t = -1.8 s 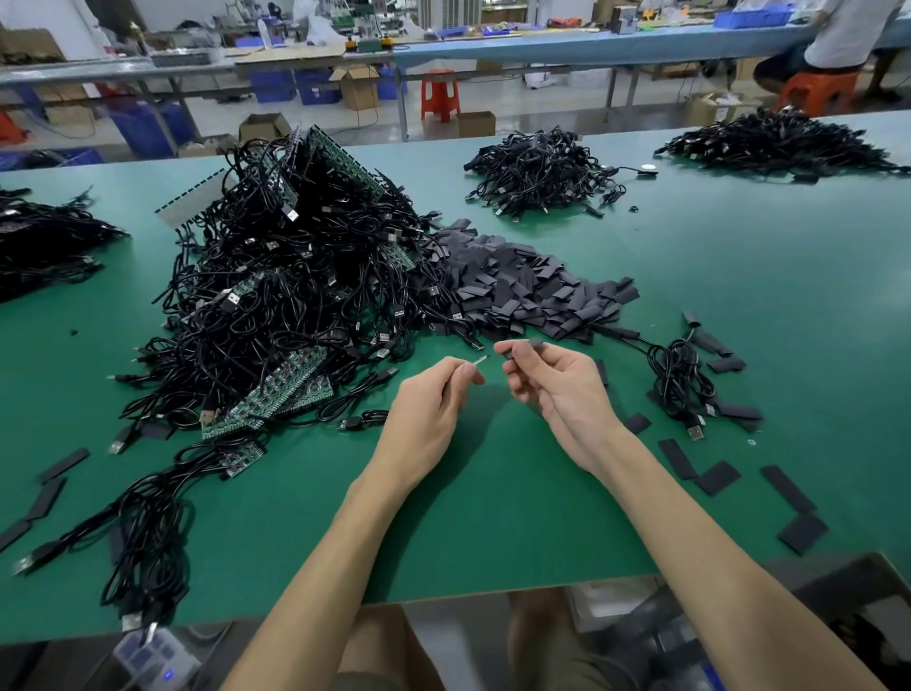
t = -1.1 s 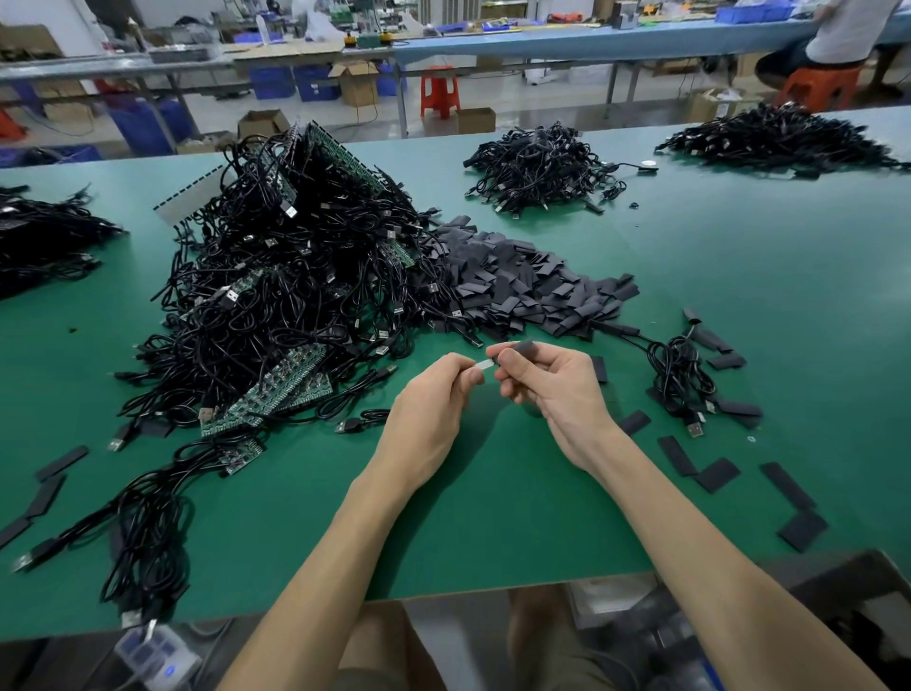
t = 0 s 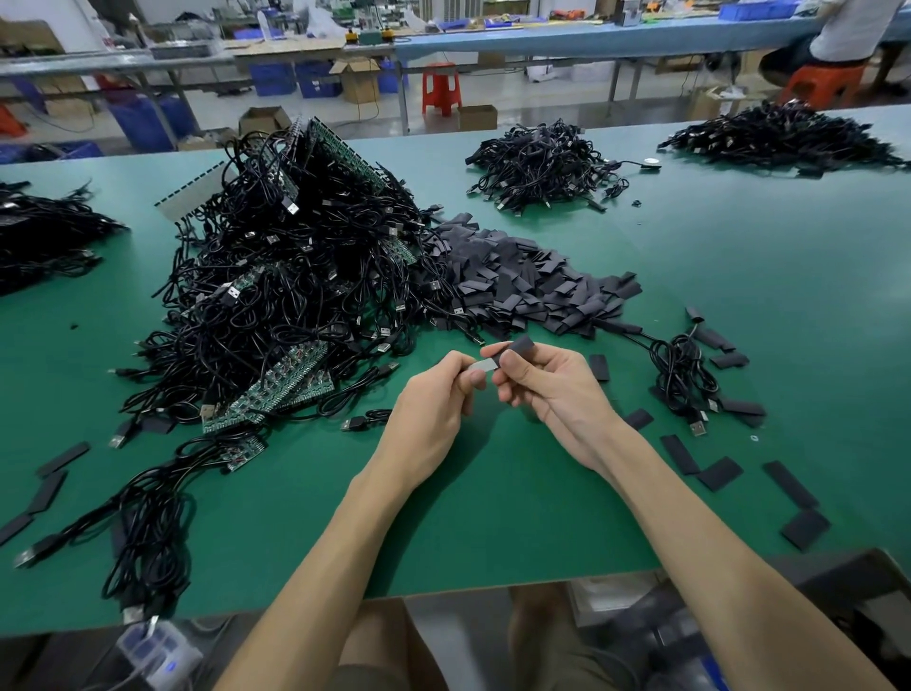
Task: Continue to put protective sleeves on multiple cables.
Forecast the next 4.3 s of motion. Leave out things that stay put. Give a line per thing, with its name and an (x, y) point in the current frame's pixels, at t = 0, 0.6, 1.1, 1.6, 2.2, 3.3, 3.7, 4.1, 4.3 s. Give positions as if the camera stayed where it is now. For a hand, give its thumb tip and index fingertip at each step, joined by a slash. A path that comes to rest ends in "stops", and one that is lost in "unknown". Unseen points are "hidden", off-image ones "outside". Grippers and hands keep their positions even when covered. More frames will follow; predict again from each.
bundled black USB cable: (373, 419) (378, 422) (445, 391) (448, 385) (459, 385) (454, 385) (455, 380) (465, 385) (463, 386)
left hand: (472, 367)/(473, 390) (495, 377)/(486, 379) (477, 375)/(474, 368) (476, 368)/(479, 376) (470, 366)/(477, 380) (478, 373)/(478, 367) (475, 370)/(475, 362) (485, 375)/(478, 367) (481, 374)/(474, 370)
right hand: (502, 357)/(486, 354) (499, 357)/(489, 354) (501, 354)/(488, 362) (502, 353)/(494, 335) (493, 363)/(492, 360) (501, 363)/(493, 356) (499, 360)/(491, 355) (505, 358)/(495, 354) (498, 363)/(489, 360)

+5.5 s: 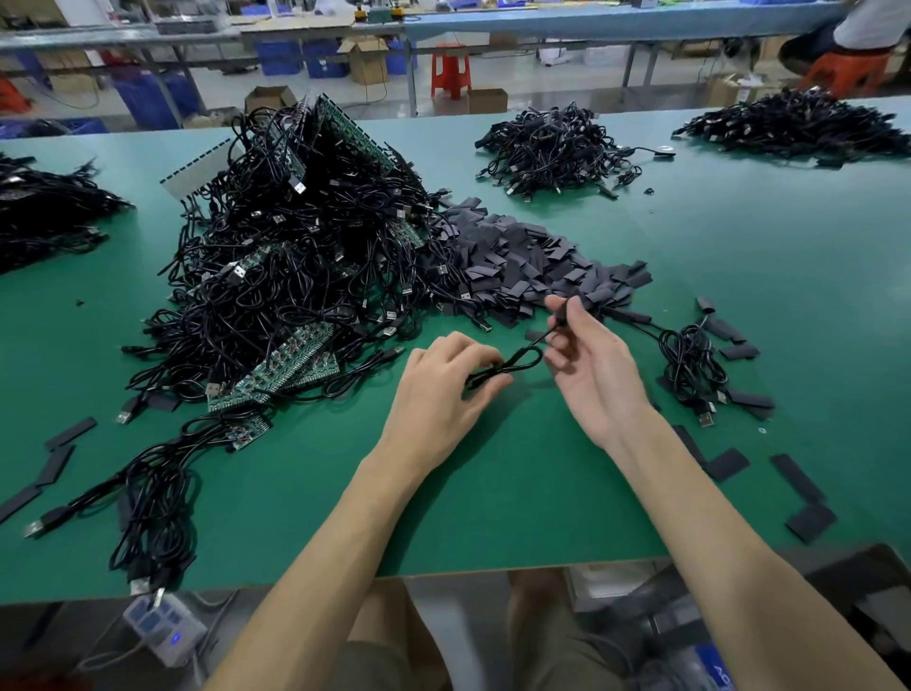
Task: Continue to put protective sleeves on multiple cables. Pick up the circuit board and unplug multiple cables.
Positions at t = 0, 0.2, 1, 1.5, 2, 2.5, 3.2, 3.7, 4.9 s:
bundled black USB cable: (505, 366) (506, 340) (685, 362) stops
green circuit board strip with cables: (283, 362) (283, 362) (283, 362) (268, 376) (261, 377) (300, 348) (297, 336) (380, 290) (446, 367)
bundled black USB cable: hidden hidden hidden hidden hidden hidden hidden (470, 326) (490, 404)
left hand: (508, 377)/(496, 357) (495, 361)/(492, 357) (505, 321)/(526, 307) (344, 366)/(340, 345) (310, 368)/(312, 356) (286, 383)/(279, 354) (290, 337)/(298, 352) (366, 306)/(366, 304) (390, 336)/(378, 292)
right hand: (565, 308)/(542, 309) (557, 307)/(525, 311) (502, 357)/(489, 345) (504, 358)/(489, 348) (503, 357)/(489, 349) (505, 358)/(490, 348) (505, 358)/(491, 348) (503, 356)/(492, 346) (497, 358)/(492, 355)

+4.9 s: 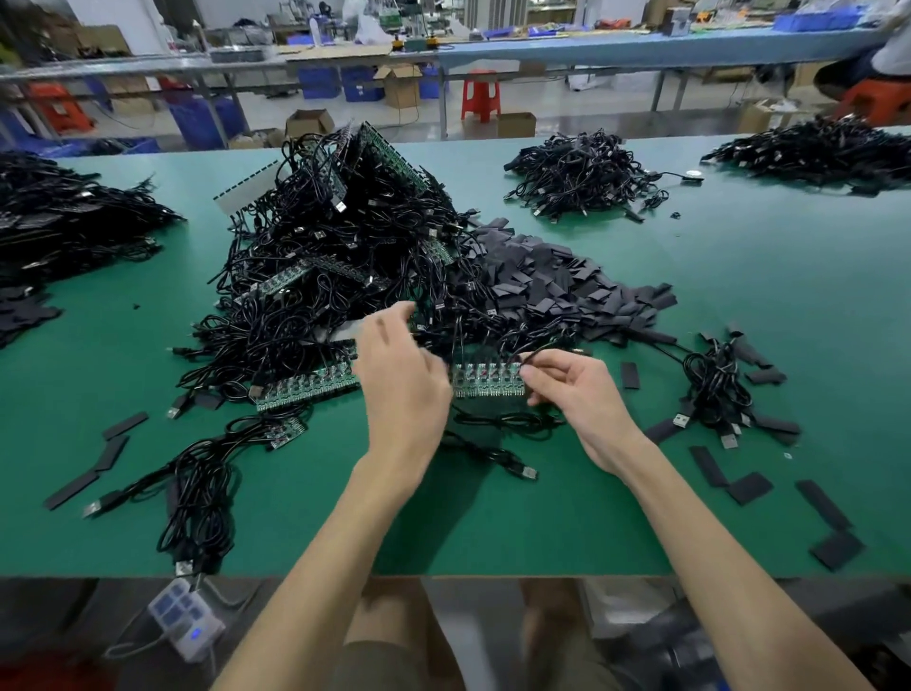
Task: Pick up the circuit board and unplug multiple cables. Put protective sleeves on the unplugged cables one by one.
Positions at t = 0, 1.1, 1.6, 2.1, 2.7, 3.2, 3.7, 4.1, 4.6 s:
green circuit board strip with cables: (473, 379) (496, 375) (497, 376) (494, 373) (378, 406) (402, 398) stops
bundled black USB cable: (512, 417) (519, 428) (519, 412) (511, 368) (555, 351) (542, 370) (536, 361) (521, 372) (527, 377)
dark gray protective sleeve: hidden hidden hidden hidden hidden hidden (568, 350) (573, 368) (574, 359)
left hand: (420, 348)/(410, 306) (493, 378)/(481, 396) (506, 372)/(489, 385) (492, 369)/(474, 384) (466, 393)/(455, 362) (547, 344)/(556, 347) (505, 328)/(520, 359) (496, 337)/(504, 361) (525, 361)/(526, 380)
right hand: (521, 373)/(516, 370) (512, 381)/(508, 356) (513, 384)/(510, 375) (528, 365)/(524, 360) (620, 339)/(598, 326) (551, 349)/(545, 347) (564, 368)/(573, 327) (564, 373)/(559, 355) (554, 354)/(561, 352)

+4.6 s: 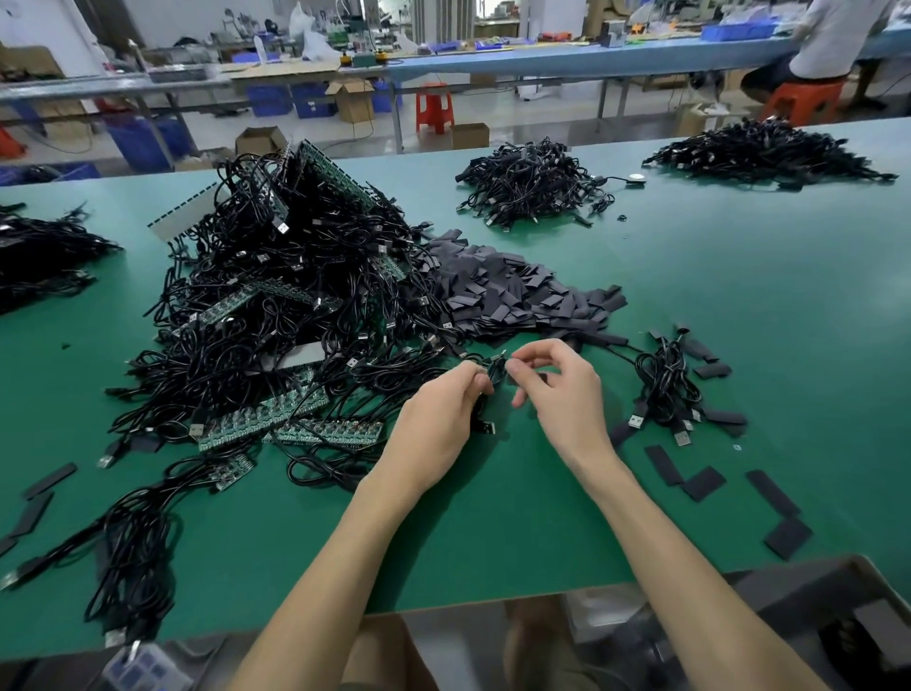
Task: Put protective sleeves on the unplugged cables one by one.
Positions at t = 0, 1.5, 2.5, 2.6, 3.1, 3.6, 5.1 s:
bundled black USB cable: (484, 390) (478, 396) (476, 397) (476, 398) (473, 403) stops
dark gray protective sleeve: (528, 369) (513, 369) (511, 371) (511, 372) (505, 376) stops
left hand: (480, 374)/(483, 393) (477, 367)/(476, 402) (475, 366)/(479, 399) (476, 369)/(480, 401) (473, 376)/(472, 408) (472, 384)/(471, 413) (471, 379)/(477, 405)
right hand: (509, 365)/(515, 363) (503, 372)/(505, 367) (499, 372)/(498, 367) (499, 372)/(498, 368) (492, 382)/(492, 367) (495, 379)/(483, 372) (482, 394)/(484, 381)

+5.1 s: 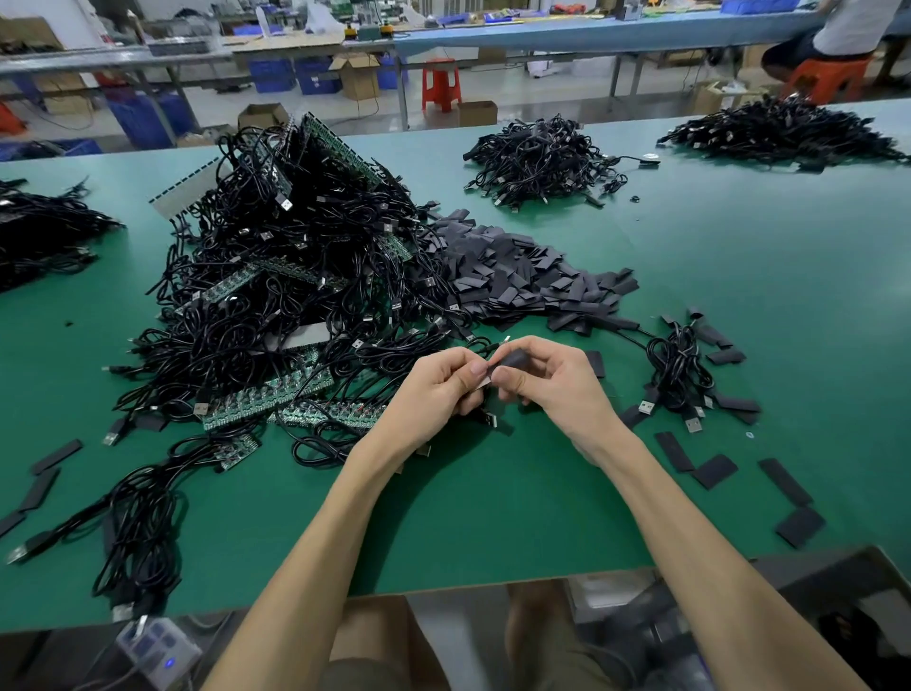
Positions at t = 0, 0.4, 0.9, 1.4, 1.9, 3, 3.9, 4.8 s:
left hand: (479, 360)/(485, 387) (486, 358)/(489, 374) (492, 375)/(489, 376) (493, 379)/(487, 381) (488, 372)/(487, 376) (478, 365)/(489, 367) (473, 374)/(479, 381) (491, 363)/(496, 375)
right hand: (490, 376)/(493, 363) (487, 372)/(492, 360) (497, 362)/(501, 353) (493, 367)/(502, 358) (496, 367)/(499, 358) (502, 363)/(502, 345) (493, 370)/(500, 356) (513, 343)/(517, 359)

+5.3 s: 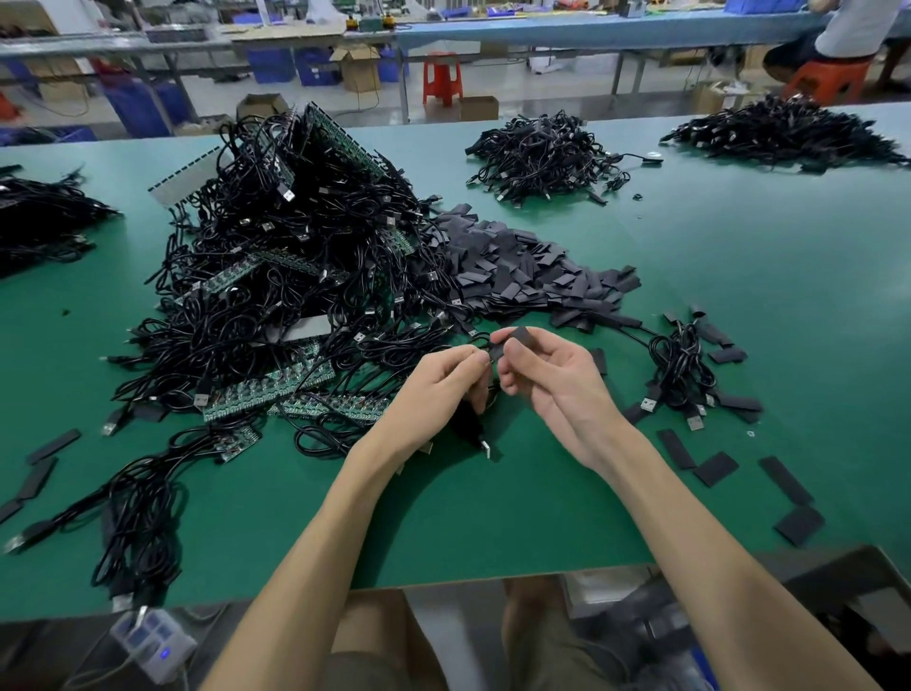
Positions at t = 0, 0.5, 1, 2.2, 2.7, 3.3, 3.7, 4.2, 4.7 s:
bundled black USB cable: (470, 406) (474, 403) (475, 408) (475, 405) (476, 408) (515, 385) (472, 365) (689, 370) (689, 370)
dark gray protective sleeve: (514, 341) (509, 344) (508, 345) (504, 345) (504, 347) (542, 321) (467, 305) (570, 306) (669, 306)
left hand: (481, 355)/(477, 392) (488, 357)/(475, 395) (489, 360)/(489, 395) (490, 360)/(502, 389) (488, 364)/(503, 390) (505, 387)/(513, 374) (474, 320)/(478, 330) (634, 303)/(624, 293) (412, 351)/(431, 347)
right hand: (507, 347)/(493, 341) (504, 356)/(494, 345) (503, 354)/(496, 342) (491, 358)/(485, 350) (491, 359)/(484, 354) (543, 324)/(529, 312) (523, 336)/(508, 319) (528, 348)/(511, 334) (511, 352)/(496, 343)

